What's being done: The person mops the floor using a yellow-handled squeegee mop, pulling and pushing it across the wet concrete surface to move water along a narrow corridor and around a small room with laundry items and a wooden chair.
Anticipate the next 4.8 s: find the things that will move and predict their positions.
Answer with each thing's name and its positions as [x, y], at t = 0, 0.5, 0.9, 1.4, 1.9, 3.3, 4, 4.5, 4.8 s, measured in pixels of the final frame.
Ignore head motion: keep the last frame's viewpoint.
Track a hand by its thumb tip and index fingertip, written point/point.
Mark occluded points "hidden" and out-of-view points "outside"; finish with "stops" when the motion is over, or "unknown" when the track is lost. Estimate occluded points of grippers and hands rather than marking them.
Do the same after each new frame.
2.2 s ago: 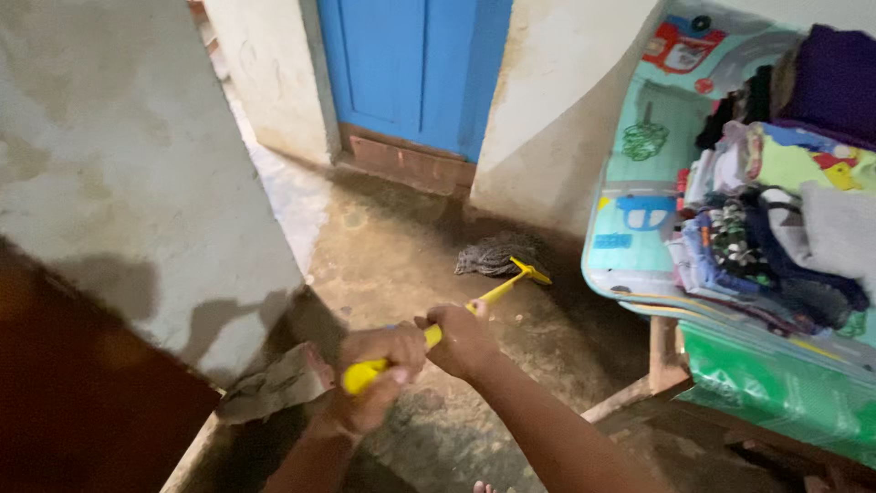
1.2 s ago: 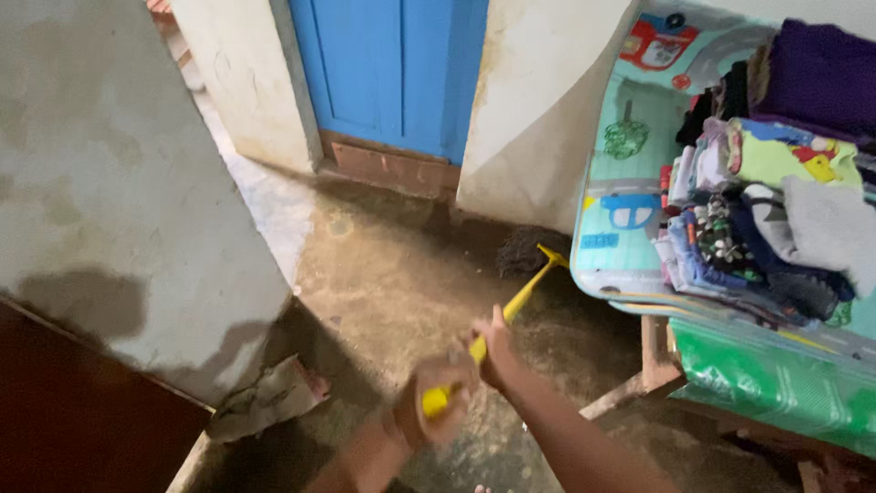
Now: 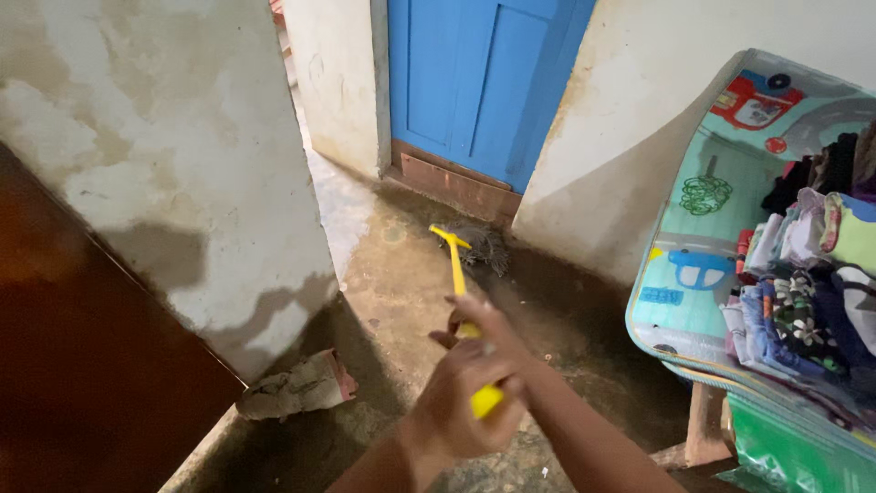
yellow-handled string mop: [458, 279] [511, 268] [477, 281] [394, 282] [395, 227] [377, 183] [408, 179] [374, 176] [342, 150]
left hand: [513, 391]/[510, 390] [650, 372]/[630, 369] [678, 385]/[687, 356] [530, 358]/[533, 328] [555, 235]/[537, 244] [513, 183]/[508, 174] [585, 143]/[575, 136] [519, 174]/[509, 170] [461, 125]/[450, 137]
right hand: [443, 343]/[446, 319] [528, 311]/[531, 308] [515, 308]/[515, 308] [466, 356]/[473, 296] [444, 244]/[442, 252] [413, 204]/[416, 203] [464, 158]/[463, 150] [427, 194]/[418, 182] [447, 121]/[427, 129]

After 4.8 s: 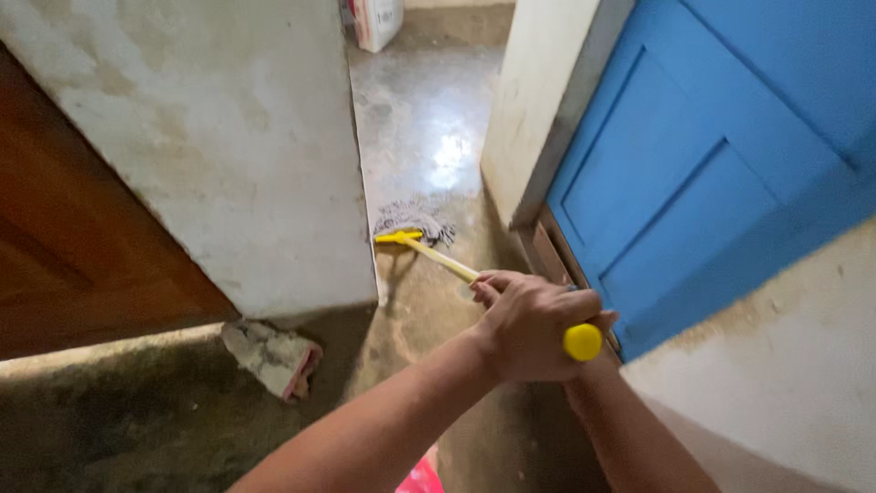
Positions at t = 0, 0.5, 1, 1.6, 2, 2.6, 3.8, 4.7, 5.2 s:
yellow-handled string mop: [452, 264] [432, 194] [453, 186] [519, 268] [478, 275] [456, 276] [536, 251] [499, 162] [488, 149]
left hand: [610, 324]/[586, 324] [518, 265]/[504, 264] [553, 260]/[550, 245] [755, 327]/[740, 294] [618, 353]/[615, 326] [525, 350]/[513, 357] [586, 330]/[572, 346] [520, 192]/[512, 209] [516, 187]/[510, 206]
right hand: [593, 314]/[559, 310] [450, 236]/[449, 245] [476, 230]/[474, 239] [567, 251]/[555, 256] [505, 313]/[495, 312] [437, 341]/[432, 330] [490, 336]/[487, 313] [453, 236]/[460, 225] [467, 228]/[465, 216]

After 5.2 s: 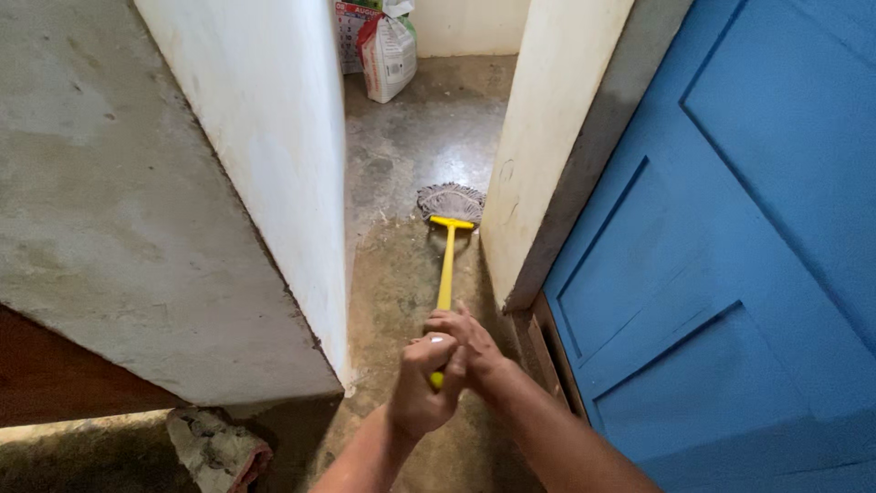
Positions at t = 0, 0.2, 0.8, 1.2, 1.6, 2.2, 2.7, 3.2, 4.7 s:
yellow-handled string mop: [446, 278] [435, 289] [440, 336] [429, 445] outside [387, 489] [450, 435] [440, 272] [409, 94]
left hand: [464, 349]/[457, 371] [418, 366]/[414, 395] [431, 461]/[425, 475] outside outside outside outside [484, 374]/[477, 382] [434, 117]/[431, 125]
right hand: [426, 361]/[425, 346] [396, 373]/[406, 362] [406, 396]/[411, 385] [322, 492]/[339, 466] outside outside [403, 488]/[408, 468] [440, 369]/[429, 343] [413, 168]/[406, 150]

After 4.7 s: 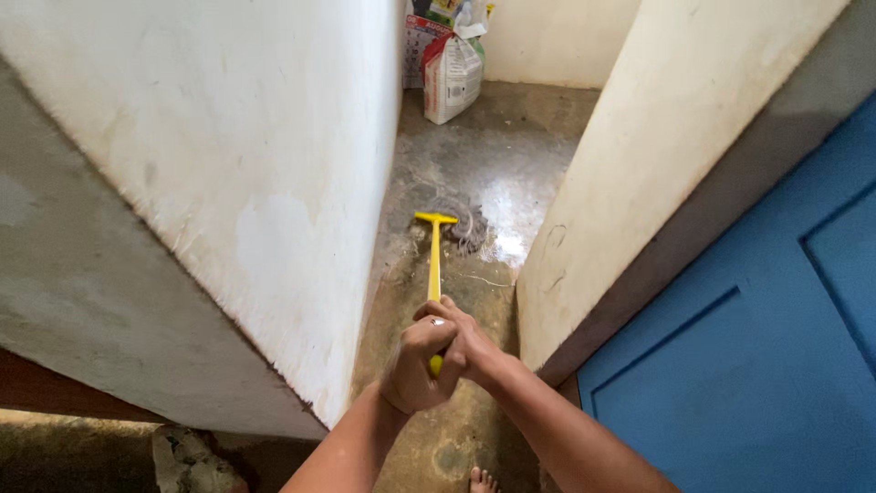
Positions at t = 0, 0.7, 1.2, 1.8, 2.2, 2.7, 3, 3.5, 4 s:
yellow-handled string mop: [434, 271] [450, 190] [456, 184] [450, 243] [384, 339] [375, 373] [348, 413] [364, 377] [403, 250]
left hand: [459, 343]/[453, 348] [478, 245]/[472, 251] [461, 236]/[456, 247] [472, 322]/[463, 329] [423, 460]/[412, 481] outside outside outside [417, 331]/[408, 341]
right hand: [426, 353]/[422, 321] [442, 266]/[441, 252] [426, 259]/[433, 263] [430, 319]/[437, 309] [376, 414]/[388, 407] [382, 392]/[374, 388] [347, 453]/[342, 453] [373, 490]/[358, 441] [403, 343]/[394, 317]

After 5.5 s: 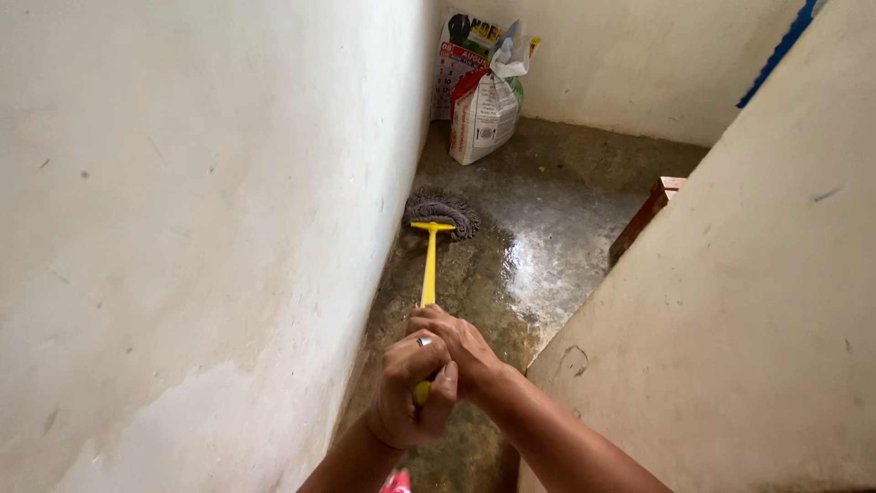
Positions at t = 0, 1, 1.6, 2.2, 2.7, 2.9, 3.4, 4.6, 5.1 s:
yellow-handled string mop: [430, 278] [441, 207] [456, 346] [502, 225] [495, 156] [505, 158] [526, 132] [552, 81] [537, 107]
left hand: [444, 372]/[434, 378] [459, 277]/[461, 278] [396, 475]/[376, 475] [487, 304]/[477, 301] [479, 198]/[464, 206] [494, 206]/[494, 211] [510, 170]/[500, 177] [547, 126]/[546, 127] [526, 150]/[521, 153]
right hand: [415, 359]/[413, 350] [431, 279]/[427, 278] [375, 410]/[394, 404] [466, 308]/[462, 286] [444, 206]/[456, 218] [466, 215]/[471, 210] [480, 190]/[488, 190] [528, 149]/[525, 139] [499, 165]/[507, 157]

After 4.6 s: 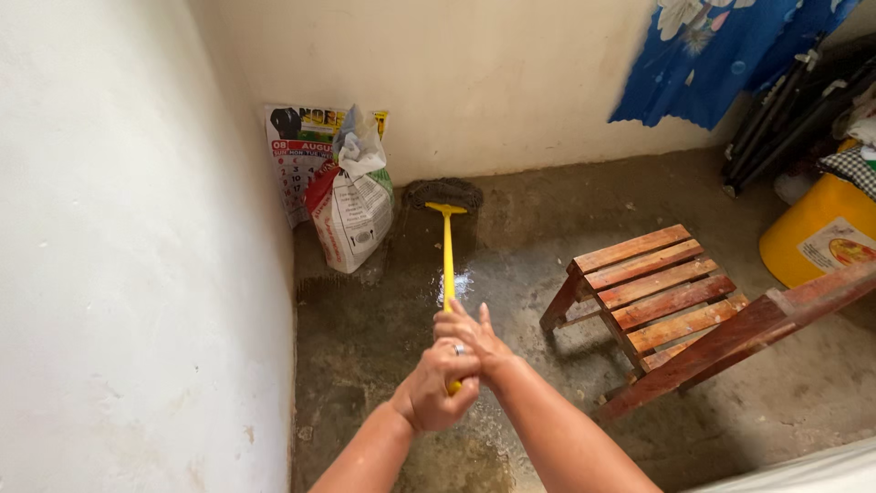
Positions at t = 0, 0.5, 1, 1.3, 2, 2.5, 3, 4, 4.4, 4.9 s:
yellow-handled string mop: [449, 270] [446, 451] outside [477, 413] [484, 244] [483, 305] outside [523, 406] [537, 283] [548, 259]
left hand: [470, 386]/[468, 383] outside outside outside [501, 359]/[493, 354] [496, 454]/[488, 447] outside outside [537, 391]/[529, 389] [567, 365]/[559, 364]
right hand: [448, 361]/[439, 347] outside outside outside [478, 343]/[472, 321] [445, 391]/[465, 390] outside [460, 478]/[479, 480] [500, 354]/[501, 336] [533, 358]/[525, 327]

